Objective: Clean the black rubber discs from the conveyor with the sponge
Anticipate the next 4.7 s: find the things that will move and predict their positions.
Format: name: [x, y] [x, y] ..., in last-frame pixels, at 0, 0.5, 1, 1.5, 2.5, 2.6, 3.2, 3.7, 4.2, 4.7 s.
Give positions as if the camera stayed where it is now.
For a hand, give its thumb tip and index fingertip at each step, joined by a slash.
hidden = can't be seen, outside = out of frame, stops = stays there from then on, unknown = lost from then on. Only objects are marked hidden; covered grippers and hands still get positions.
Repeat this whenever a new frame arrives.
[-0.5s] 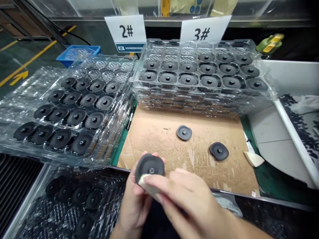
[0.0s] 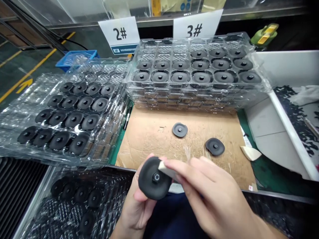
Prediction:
cream wedge-shaped sponge: [168, 170] [138, 183] [174, 159] [129, 183] [144, 159] [144, 175] [174, 157] [152, 181] [172, 152] [175, 158]
black rubber disc: [149, 181] [158, 196] [153, 183] [153, 198] [153, 170] [153, 167] [152, 178] [160, 203] [148, 183] [155, 177]
right hand: [179, 179]/[163, 165] [166, 190]/[143, 188] [180, 162]/[170, 155] [154, 182]/[135, 183] [155, 175]/[142, 163] [161, 189]/[143, 176] [178, 159]/[170, 150] [171, 190]/[149, 186] [179, 155]/[167, 149] [177, 165]/[169, 148]

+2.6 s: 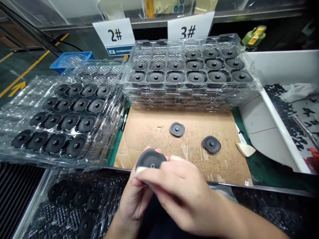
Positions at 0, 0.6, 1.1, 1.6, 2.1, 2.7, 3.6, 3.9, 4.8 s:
cream wedge-shaped sponge: [143, 173] [173, 155] [150, 178] [170, 149] [173, 155] [166, 182] [161, 149] stops
black rubber disc: [151, 164] [151, 175] [158, 199] [147, 180] [153, 174] [146, 172] [156, 173] [169, 179] outside
left hand: [144, 170]/[150, 150] [131, 182]/[151, 157] [140, 187]/[160, 164] [130, 188]/[150, 159] [142, 181]/[154, 161] [136, 182]/[143, 156] [164, 186]/[127, 161] [162, 184]/[168, 184] outside
right hand: [159, 185]/[141, 173] [176, 156]/[168, 148] [168, 185]/[147, 182] [176, 152]/[165, 146] [175, 161]/[167, 145] [172, 181]/[159, 176] [182, 172]/[175, 157] [177, 183]/[173, 185] [167, 171]/[175, 177]

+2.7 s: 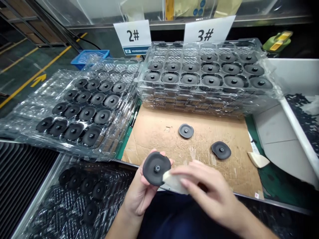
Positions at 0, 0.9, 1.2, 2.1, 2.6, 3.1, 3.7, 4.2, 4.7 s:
cream wedge-shaped sponge: [174, 181] [168, 150] stops
black rubber disc: [157, 169] [167, 171] [177, 178] outside hidden hidden hidden hidden hidden
black rubber disc: hidden hidden hidden hidden hidden outside [306, 193] [274, 220] hidden
left hand: [149, 176]/[154, 153] [172, 185]/[142, 155] [170, 182]/[175, 184] [47, 227]/[25, 232] [94, 200]/[97, 191] [152, 139]/[154, 136] [156, 140]/[157, 138] [151, 158]/[154, 155] unknown
right hand: [183, 180]/[170, 173] [189, 173]/[184, 158] [185, 184]/[181, 185] [172, 171]/[180, 179] [171, 168]/[178, 179] [283, 70]/[282, 61] [295, 192]/[250, 160] [234, 208]/[222, 183] outside

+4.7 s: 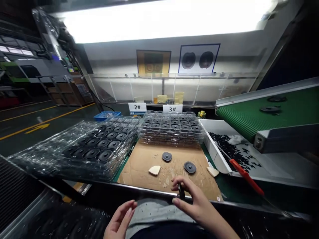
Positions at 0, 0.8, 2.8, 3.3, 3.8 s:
black rubber disc: [181, 191] [198, 147] hidden [200, 134] [202, 136]
right hand: [175, 199]/[175, 188] [193, 150]/[200, 144] unknown

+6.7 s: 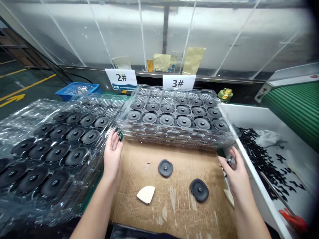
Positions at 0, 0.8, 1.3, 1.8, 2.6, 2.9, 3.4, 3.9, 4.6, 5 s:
cream wedge-shaped sponge: [146, 195] [146, 195] [146, 195] [148, 188] [154, 183] [164, 198] [135, 198] [152, 227] [151, 225] [168, 200]
black rubber disc: hidden outside outside [114, 211] [134, 195] [142, 194] [147, 191] [150, 213] [150, 231] outside
left hand: [124, 143]/[114, 131] outside outside/[111, 233] [94, 222]/[110, 192] [124, 201]/[132, 181] [132, 198]/[140, 179] [140, 209]/[145, 190] [147, 224]/[150, 196] unknown

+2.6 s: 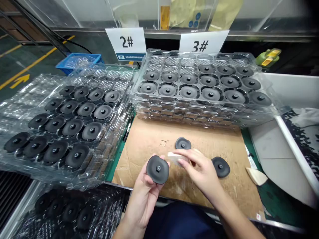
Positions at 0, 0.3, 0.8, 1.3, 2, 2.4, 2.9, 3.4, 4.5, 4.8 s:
cream wedge-shaped sponge: [176, 159] [185, 172] [164, 172] [185, 200] [186, 199] [191, 175] [183, 170] [193, 170] [177, 178] [191, 162]
black rubber disc: [158, 169] [166, 169] [173, 166] [181, 187] [183, 204] [185, 217] [174, 195] [174, 185] [178, 196] [173, 206]
left hand: [151, 174]/[153, 156] [158, 172]/[161, 154] [169, 183]/[170, 165] [182, 198]/[177, 171] unknown
right hand: [180, 165]/[172, 159] [190, 176]/[183, 169] [186, 191]/[170, 177] [194, 206]/[178, 198] [210, 219]/[185, 213] [195, 173]/[186, 166] [186, 176]/[183, 163] [193, 183]/[186, 168] [199, 208]/[179, 195] [198, 171]/[186, 159]

